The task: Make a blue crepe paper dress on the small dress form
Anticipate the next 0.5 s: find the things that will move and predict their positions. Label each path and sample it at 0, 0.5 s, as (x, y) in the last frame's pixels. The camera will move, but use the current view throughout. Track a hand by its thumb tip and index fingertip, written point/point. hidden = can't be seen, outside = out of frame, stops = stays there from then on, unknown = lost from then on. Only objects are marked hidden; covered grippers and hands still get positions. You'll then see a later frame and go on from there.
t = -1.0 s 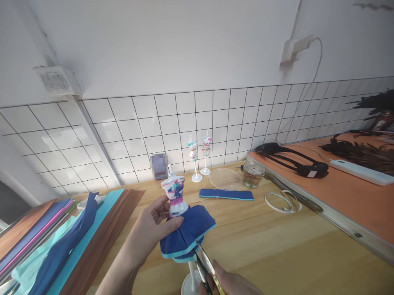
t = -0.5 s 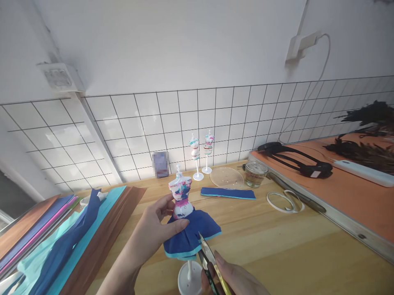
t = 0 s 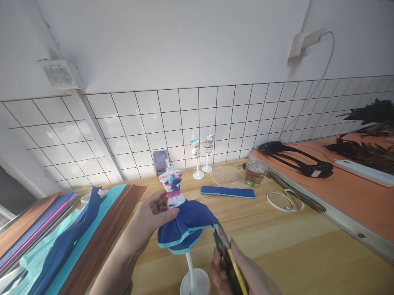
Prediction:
yellow and green snips: (228, 261) (229, 233)
right hand: (228, 234)/(214, 266) (223, 222)/(214, 230)

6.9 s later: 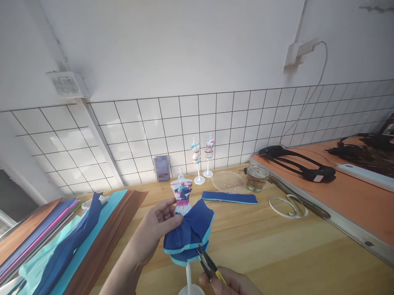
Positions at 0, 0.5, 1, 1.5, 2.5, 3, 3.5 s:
small dress form with blue paper skirt: (185, 229) (186, 229) (198, 235) (199, 237) stops
yellow and green snips: hidden (240, 248) (249, 255) hidden hidden hidden hidden
left hand: (184, 215)/(186, 199) (185, 217)/(185, 200) (199, 235)/(201, 209) (197, 240)/(201, 213) (201, 243)/(203, 211) (199, 249)/(204, 211) (208, 237)/(204, 212)

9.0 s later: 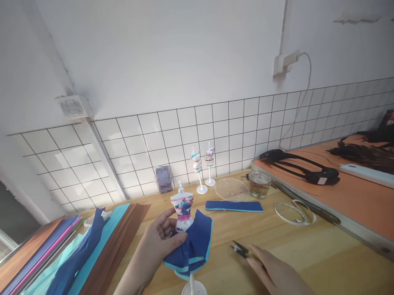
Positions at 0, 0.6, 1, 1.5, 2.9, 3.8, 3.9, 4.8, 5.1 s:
small dress form with blue paper skirt: (187, 239) (192, 246) (189, 246) (190, 245) (195, 244) stops
yellow and green snips: (245, 252) (262, 260) stops
short blue crepe paper piece: (202, 229) (207, 242) (213, 235) (228, 228) (243, 234) stops
left hand: (188, 230)/(179, 206) (194, 246)/(195, 221) (190, 247)/(191, 232) (190, 244)/(190, 229) (197, 240)/(197, 226) (200, 234)/(196, 220) (200, 234)/(196, 221) (202, 238)/(199, 226) (198, 237)/(197, 232)
right hand: (253, 260)/(249, 251) (216, 223)/(210, 228) (226, 221)/(223, 222) (241, 212)/(239, 211) (211, 264)/(204, 277) (216, 272)/outside (218, 267)/(215, 283) (209, 265)/(204, 268) (210, 267)/(203, 271)

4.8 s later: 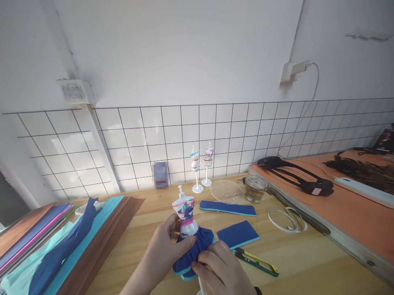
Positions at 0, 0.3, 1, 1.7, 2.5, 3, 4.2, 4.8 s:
small dress form with blue paper skirt: (191, 241) (190, 240) (200, 249) (197, 246) (201, 259) (187, 246) (185, 245) (185, 240)
left hand: (195, 236)/(193, 224) (192, 235)/(191, 230) (199, 258)/(204, 237) (198, 242)/(198, 222) (196, 243)/(190, 208) (184, 227)/(175, 204) (182, 221)/(179, 208) (184, 222)/(181, 210)
right hand: (200, 264)/(194, 266) (201, 265)/(194, 269) (211, 247)/(201, 235) (198, 232)/(205, 207) (202, 222)/(191, 209) (204, 230)/(196, 219) (208, 265)/(200, 253) (207, 253)/(198, 251)

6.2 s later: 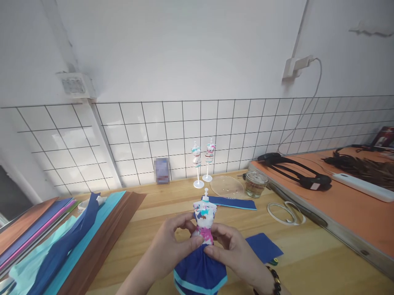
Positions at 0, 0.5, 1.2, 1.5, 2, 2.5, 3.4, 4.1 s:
small dress form with blue paper skirt: (203, 249) (205, 247) (201, 249) (201, 250) (197, 247) (190, 248) (189, 240) (186, 238)
left hand: (202, 237)/(205, 225) (196, 228)/(194, 201) (199, 241)/(199, 212) (198, 243)/(202, 216) (199, 238)/(205, 220) (202, 236)/(201, 224) (196, 222)/(192, 214) (193, 218)/(187, 210)
right hand: (204, 249)/(197, 233) (209, 249)/(199, 234) (208, 241)/(194, 234) (206, 245)/(193, 234) (202, 240)/(190, 228) (210, 235)/(198, 221) (217, 251)/(208, 257) (214, 250)/(204, 253)

